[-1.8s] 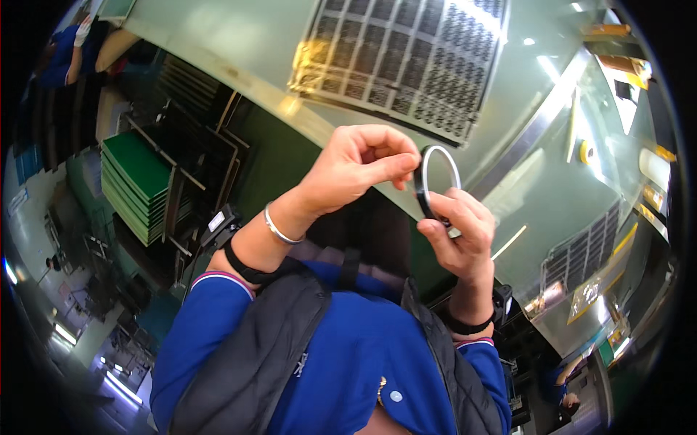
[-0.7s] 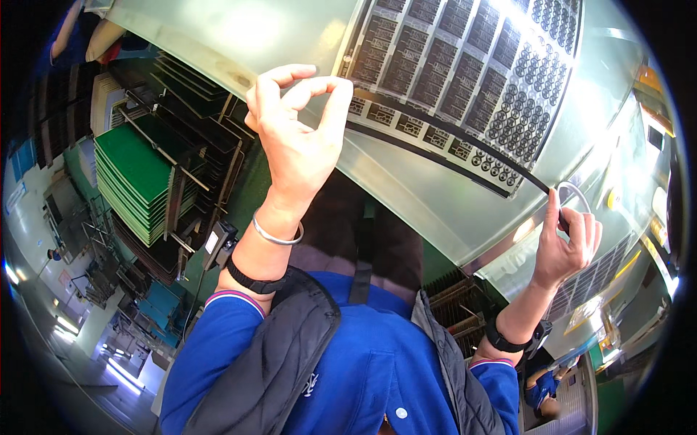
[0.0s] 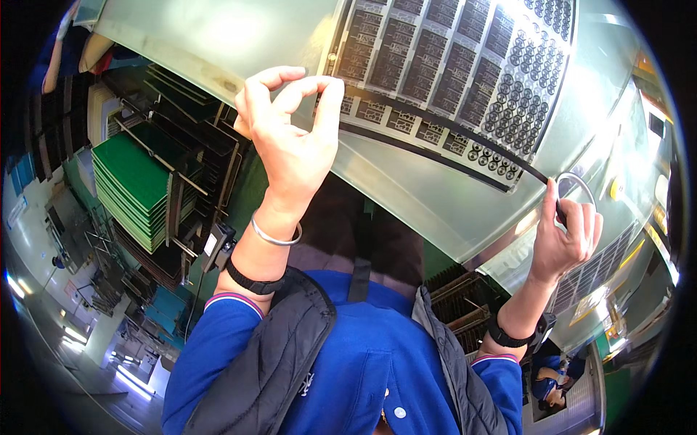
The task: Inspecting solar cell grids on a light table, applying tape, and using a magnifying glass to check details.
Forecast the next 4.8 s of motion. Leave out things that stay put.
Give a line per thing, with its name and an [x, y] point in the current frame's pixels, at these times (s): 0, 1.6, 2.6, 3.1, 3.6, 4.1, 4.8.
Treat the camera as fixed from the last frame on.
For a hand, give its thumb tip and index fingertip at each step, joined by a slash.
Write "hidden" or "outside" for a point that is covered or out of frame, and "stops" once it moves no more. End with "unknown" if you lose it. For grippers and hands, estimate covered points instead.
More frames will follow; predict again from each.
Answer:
black tape roll with white core: [573, 200] [579, 203] [578, 206] [591, 215] [613, 212] [608, 222] [609, 230]
white craft knife: [612, 167] [612, 167] [612, 167] [612, 167] [578, 193] [526, 224] [524, 210]
right hand: [553, 185]/[558, 206] [546, 186]/[550, 209] [544, 187]/[546, 206] [549, 194]/[558, 220] [617, 156]/[623, 147] [514, 227]/[525, 221] [506, 207]/[518, 197]

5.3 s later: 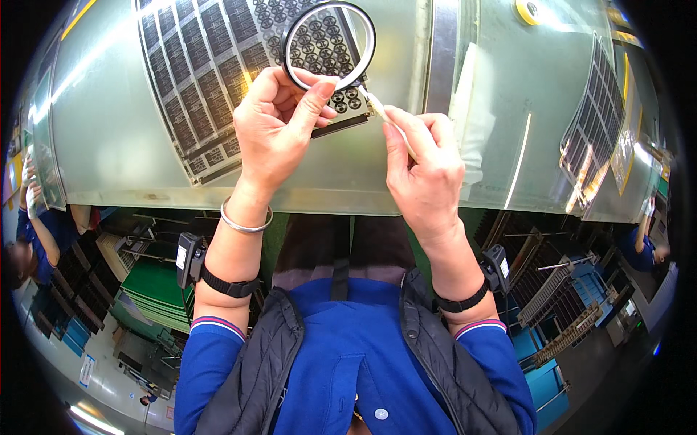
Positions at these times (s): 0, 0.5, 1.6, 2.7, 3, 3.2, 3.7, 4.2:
black tape roll with white core: [329, 47] [330, 50] outside outside stops
white craft knife: [388, 117] [387, 118] [507, 21] [467, 12] stops
clear film sheet with black grid pattern: [246, 70] [246, 70] [246, 70] [58, 105] [188, 126] [179, 146] [200, 149] [187, 128]
left hand: [329, 86]/[320, 84] [329, 90]/[320, 86] outside [89, 231]/[111, 229] [245, 227]/[232, 206] [267, 231]/[241, 193] [247, 246]/[230, 218] [192, 216]/[227, 199]
right hand: [392, 131]/[393, 111] [390, 129]/[390, 113] [507, 38]/[515, 6] [182, 346]/[89, 308] [240, 249]/[219, 188] [239, 247]/[213, 188] unknown

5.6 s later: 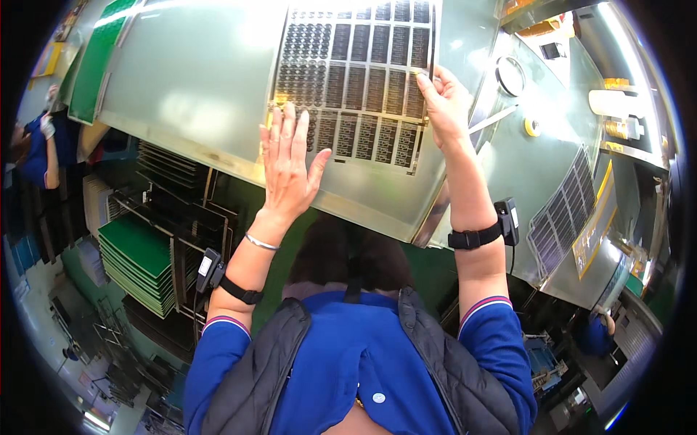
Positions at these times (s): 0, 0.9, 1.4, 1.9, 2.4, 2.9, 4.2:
small yellowish clear tape roll: [531, 127] [520, 155] [357, 199] [344, 200] [440, 195] [439, 195] [426, 198]
clear film sheet with black grid pattern: [354, 82] [338, 109] stops
left hand: [328, 150]/[310, 113] [323, 147]/[322, 124] [353, 218]/[354, 178] [330, 199]/[333, 193] [257, 160]/[253, 160] [268, 156]/[263, 154] [258, 156]/[243, 145]
right hand: [418, 76]/[417, 65] [514, 164]/[516, 157] [353, 221]/[357, 205] [343, 221]/[348, 205] [421, 187]/[432, 197] [420, 183]/[434, 194] [414, 184]/[423, 198]

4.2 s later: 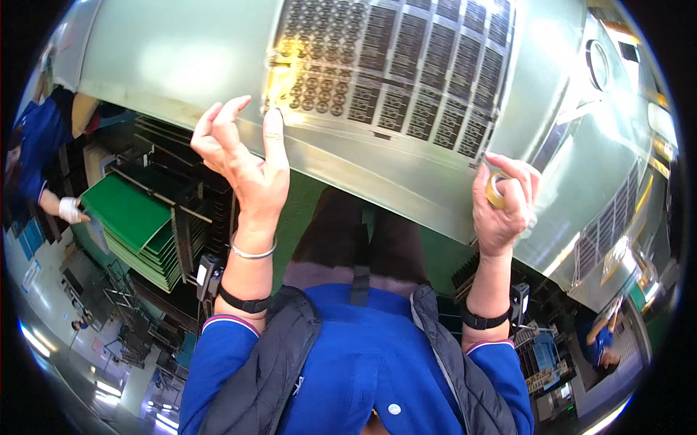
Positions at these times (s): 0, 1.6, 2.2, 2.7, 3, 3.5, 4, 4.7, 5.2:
small yellowish clear tape roll: [498, 191] [484, 193] [496, 205] [529, 158] [540, 164] [529, 161] [534, 164] [531, 164] [526, 161]
left hand: [269, 115]/[245, 101] [461, 155]/[446, 152] [459, 215]/[455, 167] [283, 85]/[280, 87] [280, 75]/[275, 71] [274, 74]/[268, 67] unknown
right hand: [483, 169]/[495, 191] [473, 188]/[481, 192] [462, 195]/[491, 216] [507, 149]/[515, 164] [518, 142]/[530, 163] [507, 139]/[521, 159] stops

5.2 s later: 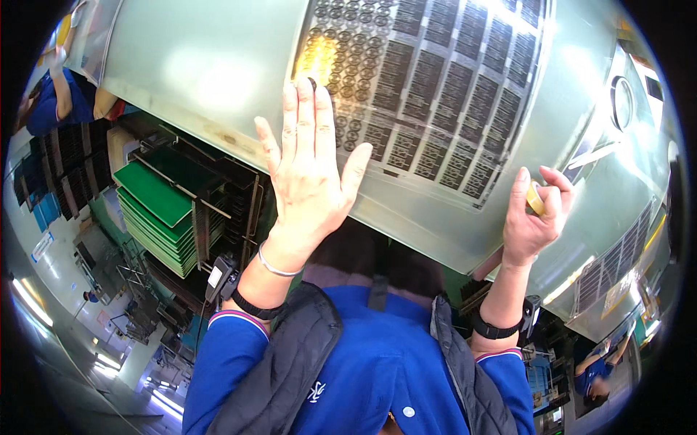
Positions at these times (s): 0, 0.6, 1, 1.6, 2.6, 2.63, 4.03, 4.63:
black tape roll with white core: [621, 103] [621, 103] [621, 103] [621, 103] [461, 176] [461, 185] [407, 262] [434, 249]
small yellowish clear tape roll: [535, 199] [534, 208] [521, 220] [623, 195] [626, 190] stops
left hand: [363, 149]/[325, 91] [493, 164]/[487, 145] [497, 157]/[477, 150] [475, 163]/[473, 142] [409, 247]/[411, 227] [408, 252]/[409, 228] [383, 277]/[405, 267] [387, 278]/[393, 255]
right hand: [521, 175]/[533, 195] [514, 185]/[528, 209] [509, 198]/[520, 216] [601, 188]/[611, 191] [518, 221]/[492, 208] [517, 225]/[491, 212] [440, 296]/[415, 280] [399, 299]/[414, 286]

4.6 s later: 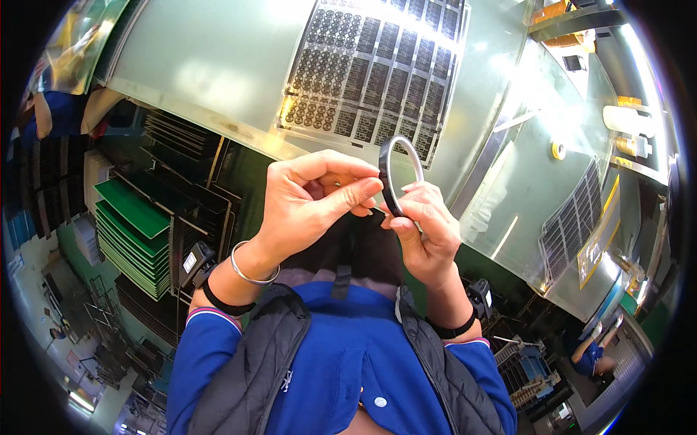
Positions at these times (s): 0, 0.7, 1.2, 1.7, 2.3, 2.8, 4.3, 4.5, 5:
black tape roll with white core: [401, 176] [405, 176] [397, 176] [457, 179] [482, 183] [481, 186] [470, 179] stops
left hand: [372, 187]/[373, 171] [373, 186]/[365, 179] [365, 187]/[367, 176] [293, 145]/[294, 148] [288, 135]/[279, 132] [288, 133]/[279, 131] [277, 133]/[259, 125] [282, 145]/[269, 122] [399, 200]/[389, 147]
right hand: [382, 222]/[392, 209] [379, 220]/[393, 206] [376, 218]/[387, 206] [440, 189]/[454, 204] [461, 182]/[468, 197] [457, 185]/[466, 198] [445, 181]/[450, 198] [451, 181]/[458, 202] [446, 180]/[455, 199]

